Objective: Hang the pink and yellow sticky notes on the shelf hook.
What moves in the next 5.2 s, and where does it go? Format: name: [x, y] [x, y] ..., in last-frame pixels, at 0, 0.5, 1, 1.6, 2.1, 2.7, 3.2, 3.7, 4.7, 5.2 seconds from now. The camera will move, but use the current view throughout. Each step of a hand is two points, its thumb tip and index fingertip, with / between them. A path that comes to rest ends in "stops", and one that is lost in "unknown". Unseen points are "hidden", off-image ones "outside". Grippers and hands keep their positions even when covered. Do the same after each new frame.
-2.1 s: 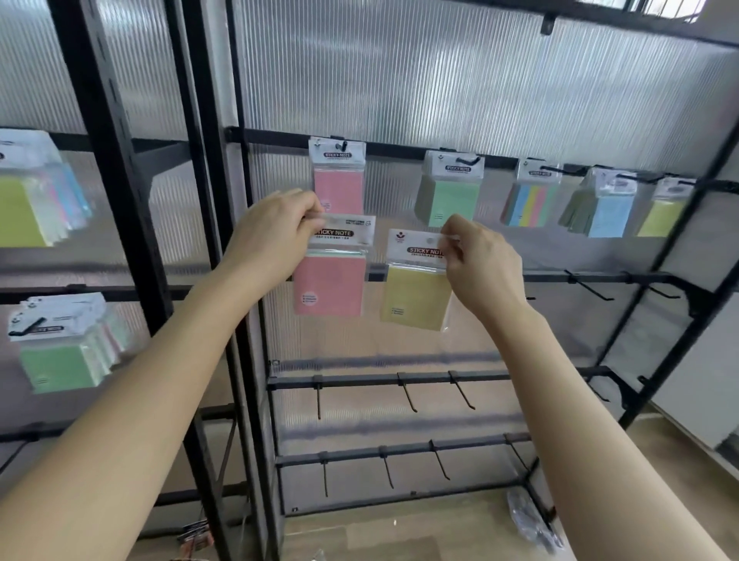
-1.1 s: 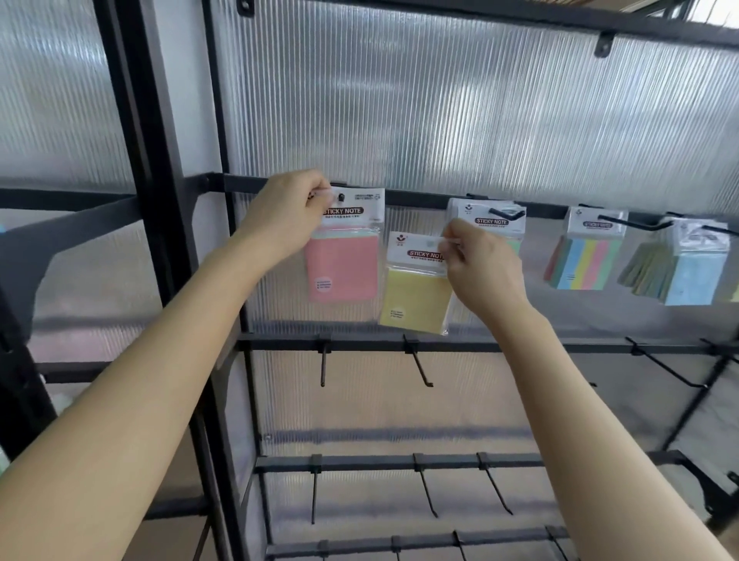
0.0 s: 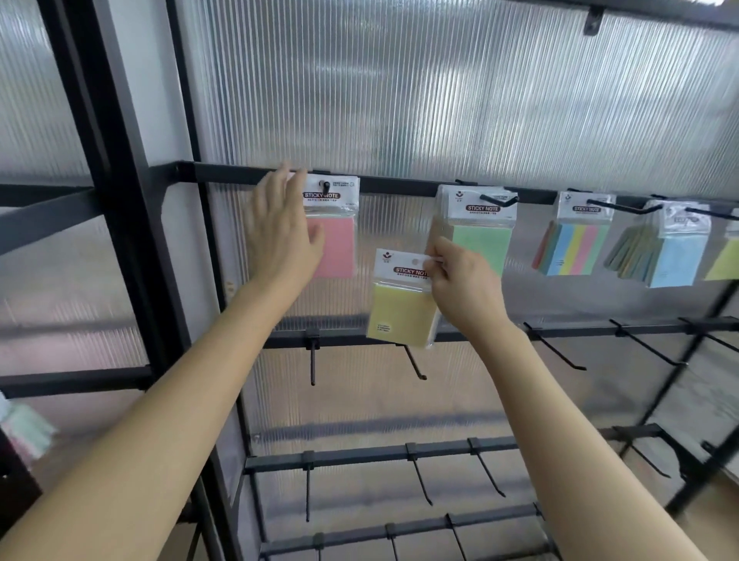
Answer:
yellow sticky note pack: [403, 300] [485, 350] [730, 393] outside outside outside outside outside hidden hidden
left hand: [315, 220]/[298, 169] [413, 310]/[402, 250] [605, 347]/[591, 288] [688, 318]/[680, 265] [700, 307]/[697, 262] [716, 305]/[718, 259] [699, 311]/[699, 267] [711, 319]/[707, 277] [608, 551]/[581, 481] outside
right hand: [431, 257]/[436, 264] [520, 308]/[519, 316] outside outside outside outside outside outside [611, 492]/[602, 418] outside

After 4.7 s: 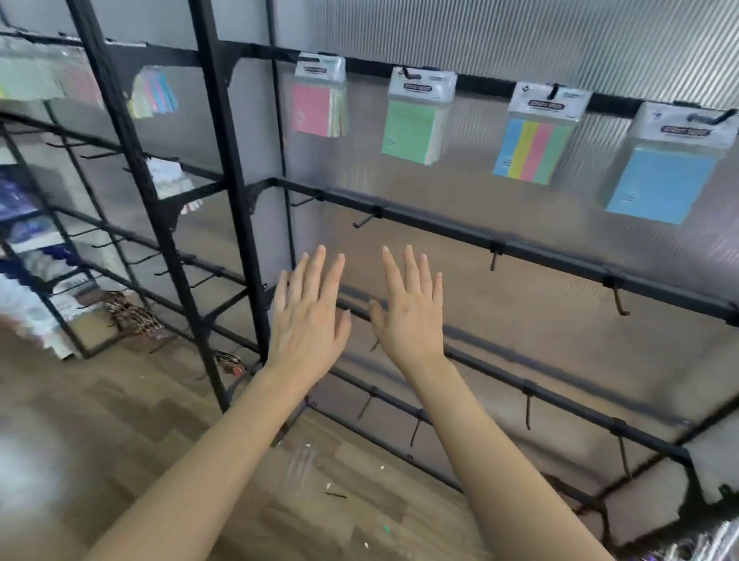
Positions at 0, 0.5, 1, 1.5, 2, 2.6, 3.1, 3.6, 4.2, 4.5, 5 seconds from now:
pink sticky note pack: hidden hidden [81, 72] [81, 72] [81, 72] [81, 72] [88, 73] [56, 70] [1, 64] [36, 125] [86, 177]
yellow sticky note pack: hidden hidden [123, 80] [123, 80] [123, 80] [123, 80] [129, 81] [96, 79] [26, 70] [53, 121] [108, 196]
left hand: [343, 310]/[336, 255] [153, 312]/[132, 263] [61, 227]/[33, 184] [59, 191]/[44, 154] [52, 118]/[43, 80] [64, 53]/[69, 34] [72, 38]/[81, 37] [35, 30]/[47, 34] outside [14, 75]/[23, 84] [73, 134]/[71, 141]
right hand: [378, 294]/[389, 242] [185, 293]/[183, 241] [84, 223]/[78, 180] [90, 182]/[87, 141] [93, 132]/[96, 93] [118, 64]/[124, 39] [119, 45]/[134, 46] [90, 46]/[95, 49] [20, 32]/[13, 32] [48, 90]/[45, 89] [104, 175]/[100, 172]

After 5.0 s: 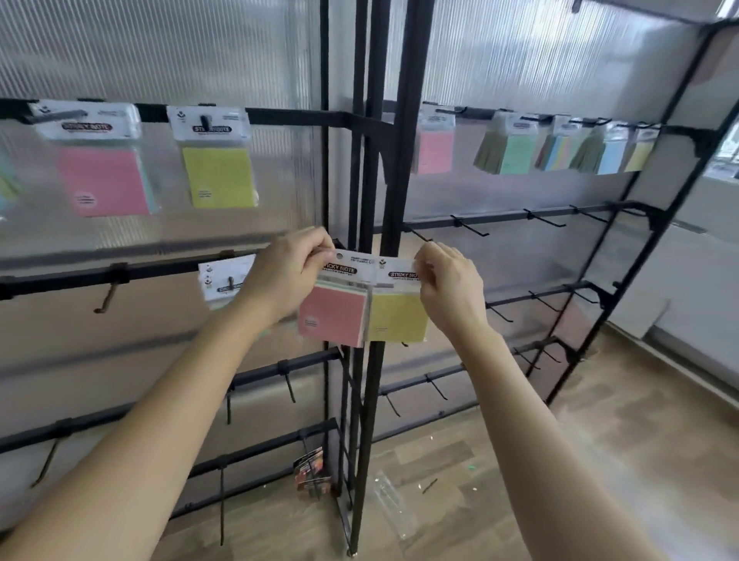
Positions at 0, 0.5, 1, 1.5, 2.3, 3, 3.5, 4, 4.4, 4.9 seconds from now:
pink sticky note pack: [336, 300] [473, 287] [481, 215] [457, 158] [441, 147] stops
yellow sticky note pack: [398, 301] [527, 292] [529, 227] [500, 176] [491, 171] [513, 197] [608, 231] [693, 264] [676, 241] [660, 211]
left hand: [331, 249]/[330, 259] [475, 245]/[475, 254] [488, 174]/[482, 182] [462, 112]/[457, 121] [446, 108]/[443, 116] [468, 175]/[462, 135] [561, 218]/[565, 183] [630, 239]/[628, 208] [626, 224]/[630, 196] [621, 199]/[628, 171]
right hand: [432, 271]/[421, 271] [555, 259]/[550, 263] [551, 193]/[547, 198] [519, 140]/[515, 145] [504, 138]/[505, 144] [532, 169]/[528, 175] [629, 206]/[624, 209] [720, 238]/[711, 242] [698, 218]/[691, 223] [678, 188]/[671, 192]

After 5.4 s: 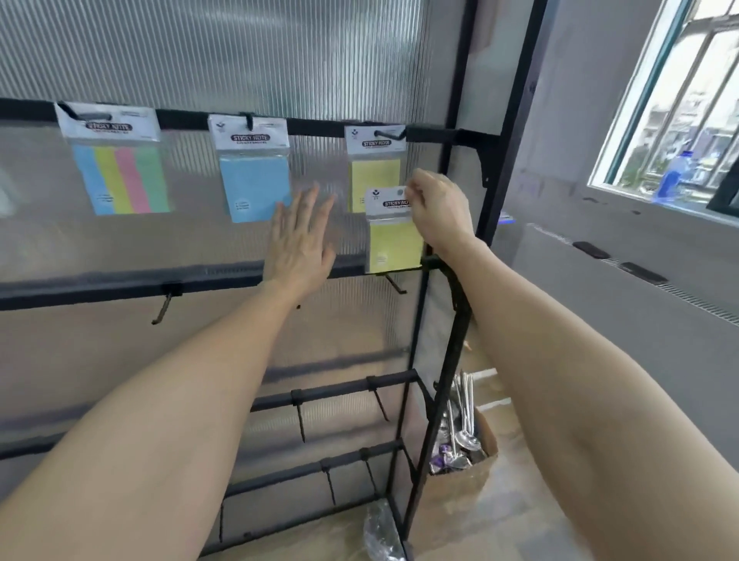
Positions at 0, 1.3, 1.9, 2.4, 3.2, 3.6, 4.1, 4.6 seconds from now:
yellow sticky note pack: [394, 230] [392, 182] [382, 175] [376, 173] [376, 173] hidden hidden hidden
left hand: [325, 240]/[326, 187] [304, 220]/[302, 167] [301, 218]/[292, 166] [312, 219]/[304, 167] [158, 394]/[129, 338] outside unknown
right hand: [414, 186]/[412, 196] [409, 133]/[400, 137] [400, 128]/[397, 132] [386, 138]/[414, 108] [251, 356]/[228, 309] outside outside unknown

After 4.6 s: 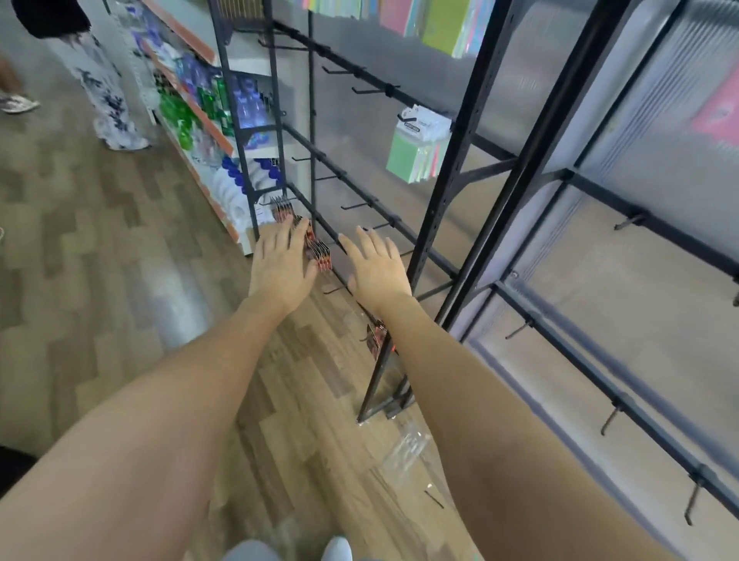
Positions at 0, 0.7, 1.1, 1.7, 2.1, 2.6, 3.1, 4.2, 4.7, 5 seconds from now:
pink sticky note pack: [396, 13] [396, 13] [396, 13] [396, 13] outside outside outside [376, 61] [482, 129] [559, 156]
yellow sticky note pack: [446, 21] [446, 21] [446, 21] [446, 21] [452, 6] [449, 2] [411, 1] [404, 101] [545, 193] [659, 233]
left hand: [310, 254]/[300, 212] [309, 134]/[311, 98] [354, 66]/[355, 26] outside outside outside outside outside/[381, 12] [503, 47]/[501, 66] [605, 56]/[601, 76]
right hand: [353, 267]/[344, 228] [356, 153]/[373, 118] [411, 77]/[433, 39] outside outside outside outside [432, 49]/[436, 67] [636, 131]/[630, 149] outside

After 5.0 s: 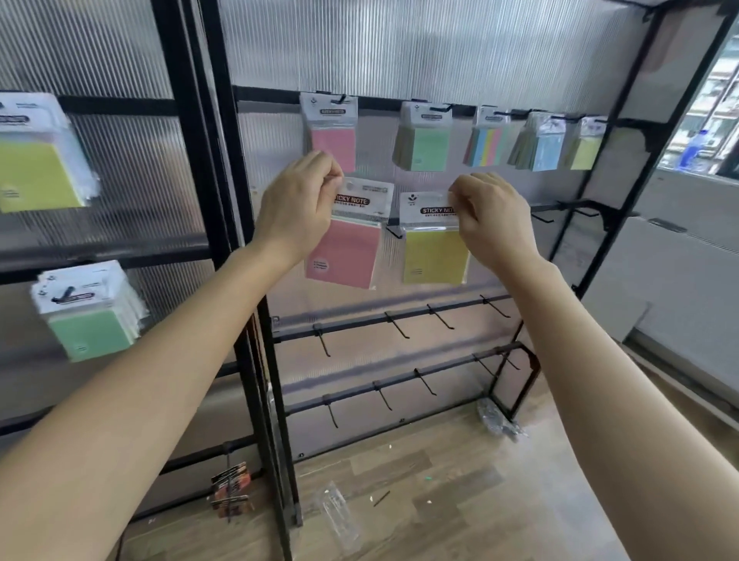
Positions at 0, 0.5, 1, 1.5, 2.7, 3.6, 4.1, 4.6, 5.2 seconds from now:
pink sticky note pack: [349, 235] [348, 159] [348, 133] [344, 136] [337, 130] hidden hidden hidden hidden
yellow sticky note pack: [434, 239] [426, 175] [405, 148] [400, 146] [420, 192] [585, 217] [584, 188] [616, 160] [611, 144]
left hand: [336, 174]/[335, 183] [335, 110]/[334, 120] [332, 86]/[333, 96] [329, 90]/[328, 99] [371, 183]/[362, 139] [546, 197]/[546, 160] [553, 175]/[553, 143] [566, 172]/[569, 139] [579, 168]/[580, 137]
right hand: [464, 195]/[456, 203] [444, 132]/[441, 141] [421, 107]/[416, 115] [414, 104]/[410, 113] [439, 158]/[436, 165] [602, 188]/[606, 196] [605, 163]/[601, 170] [638, 132]/[633, 139] [635, 117]/[626, 125]

